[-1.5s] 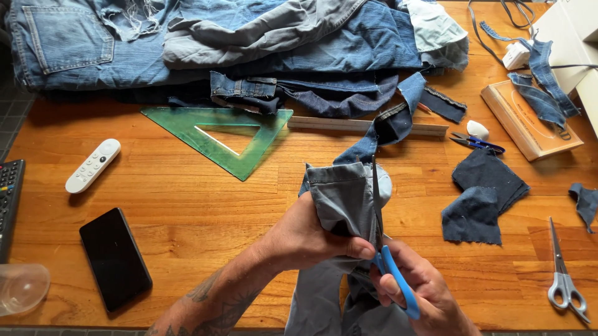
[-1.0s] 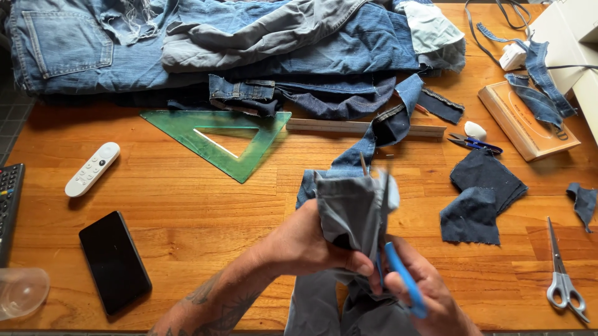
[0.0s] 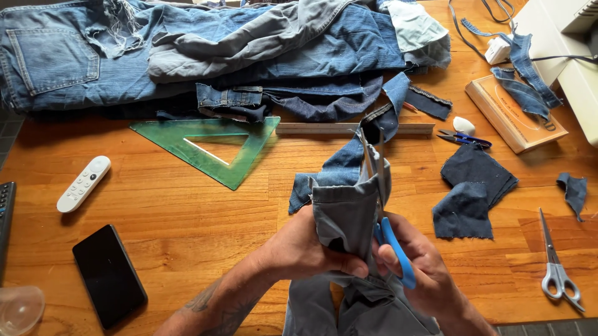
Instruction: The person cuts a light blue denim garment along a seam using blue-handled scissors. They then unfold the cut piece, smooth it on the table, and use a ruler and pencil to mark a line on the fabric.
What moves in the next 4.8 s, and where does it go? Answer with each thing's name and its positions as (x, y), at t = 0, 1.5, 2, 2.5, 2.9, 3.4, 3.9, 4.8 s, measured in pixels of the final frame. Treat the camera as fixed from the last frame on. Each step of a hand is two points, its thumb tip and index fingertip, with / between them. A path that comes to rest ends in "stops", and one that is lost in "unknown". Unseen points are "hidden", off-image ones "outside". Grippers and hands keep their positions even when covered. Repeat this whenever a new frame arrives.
blue-handled scissors: (382, 219) hidden hidden hidden (363, 50) (364, 75) (370, 72) (370, 72)
light blue denim panel: (344, 222) (272, 248) (267, 243) (267, 243) (267, 243) (286, 265) (254, 242) (312, 248)
light blue denim garment remainder: (378, 303) hidden (343, 140) outside (258, 40) stops
long dark blue denim strip: (369, 135) (369, 135) (369, 135) (309, 81) (299, 91) stops
left hand: (368, 276)/(372, 253) (247, 157)/(245, 158) (329, 188)/(320, 160) (172, 7)/outside (259, 132)/(251, 123) (261, 193)/(258, 184) (239, 150)/(228, 148) (128, 195)/(107, 187)

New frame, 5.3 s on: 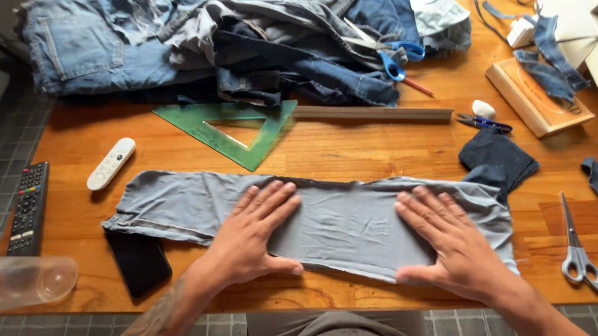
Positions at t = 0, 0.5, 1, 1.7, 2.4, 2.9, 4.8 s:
light blue denim panel: (322, 227) (323, 221) (349, 222) (352, 226) (298, 174) (341, 220) (331, 187)
left hand: (304, 270)/(301, 195) (258, 246)/(233, 180) (330, 250)/(318, 204) (240, 244)/(221, 197) unknown
right hand: (397, 278)/(397, 204) (435, 288)/(431, 197) (400, 236)/(387, 198) (475, 237)/(475, 165) (424, 301)/(430, 308) (301, 312)/(290, 293) (537, 244)/(519, 233)

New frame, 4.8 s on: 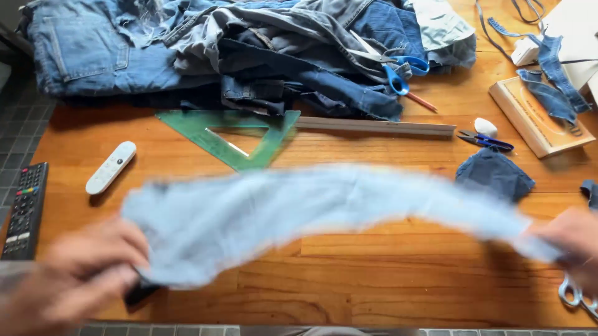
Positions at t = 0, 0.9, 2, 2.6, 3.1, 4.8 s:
light blue denim panel: (327, 201) (349, 246) (348, 247) (350, 246) (348, 249) (373, 245)
left hand: (137, 269)/(148, 272) (322, 253)/(313, 230) (308, 283)/(294, 197) (243, 273)/(212, 190) (340, 251)/(340, 222) (263, 286)/(194, 210)
right hand: (531, 264)/(513, 252) (423, 264)/(409, 250) (424, 300)/(416, 210) (476, 281)/(481, 203) (351, 251)/(346, 225) unknown

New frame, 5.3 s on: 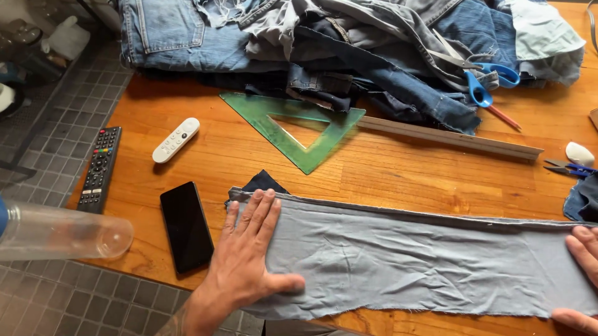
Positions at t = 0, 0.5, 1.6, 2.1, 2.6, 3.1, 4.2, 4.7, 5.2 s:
light blue denim panel: (420, 263) (420, 265) (412, 262) (412, 262) (412, 262) (412, 262) (425, 270) (432, 267) (443, 274)
dark denim scrap with jagged edge: (263, 183) (263, 183) (301, 162) (513, 221) outside outside hidden hidden hidden
left hand: (304, 284)/(277, 201) (350, 295)/(325, 221) (303, 148)/(306, 142) (436, 239)/(455, 220) (446, 297)/(470, 277) (449, 333)/(451, 303) (377, 297)/(368, 219) (316, 284)/(296, 203) (326, 283)/(295, 206)

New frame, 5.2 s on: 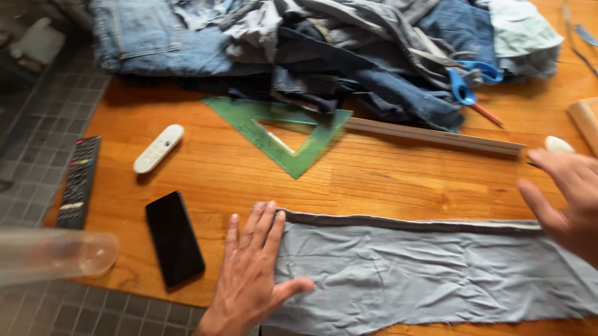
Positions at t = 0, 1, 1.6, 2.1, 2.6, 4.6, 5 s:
light blue denim panel: (430, 273) (369, 258) stops
long straight ruler: (435, 136) (391, 187) (353, 219) (358, 216) (352, 218) (415, 163) (385, 185)
red pencil: (487, 115) hidden hidden hidden hidden (501, 170) (455, 223)
left hand: (315, 288)/(282, 212) (312, 280)/(250, 197) (293, 295)/(264, 227) (298, 294)/(286, 249) (351, 285)/(322, 221) (353, 259)/(338, 224) (359, 293)/(337, 220)
right hand: (523, 179)/(532, 155) (462, 237)/(441, 224) (389, 226)/(384, 216) (400, 224)/(394, 215) (380, 217)/(379, 206) (497, 158)/(481, 135) (436, 195)/(421, 196)

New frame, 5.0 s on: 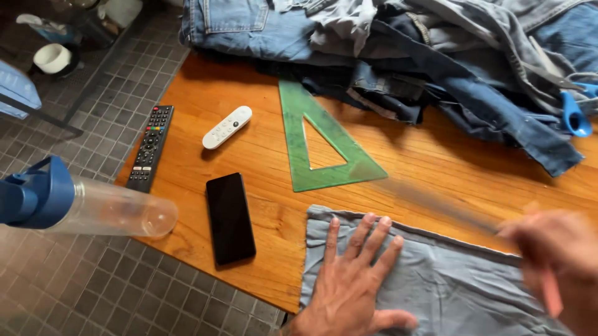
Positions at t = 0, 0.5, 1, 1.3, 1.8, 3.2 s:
long straight ruler: (458, 211) (411, 243) (408, 242) (409, 239) (421, 241) (406, 242)
red pencil: (546, 275) (463, 269) (465, 259) (468, 258) (481, 268) (416, 219)
left hand: (416, 324)/(400, 239) (359, 303)/(356, 259) (378, 255)/(383, 241) (374, 255)/(382, 239) (370, 261)/(382, 241) (375, 239)/(383, 230)
right hand: (523, 236)/(504, 234) (444, 247)/(438, 239) (451, 239)/(440, 237) (449, 241)/(441, 239) (448, 251)/(454, 241) (382, 214)/(385, 212)

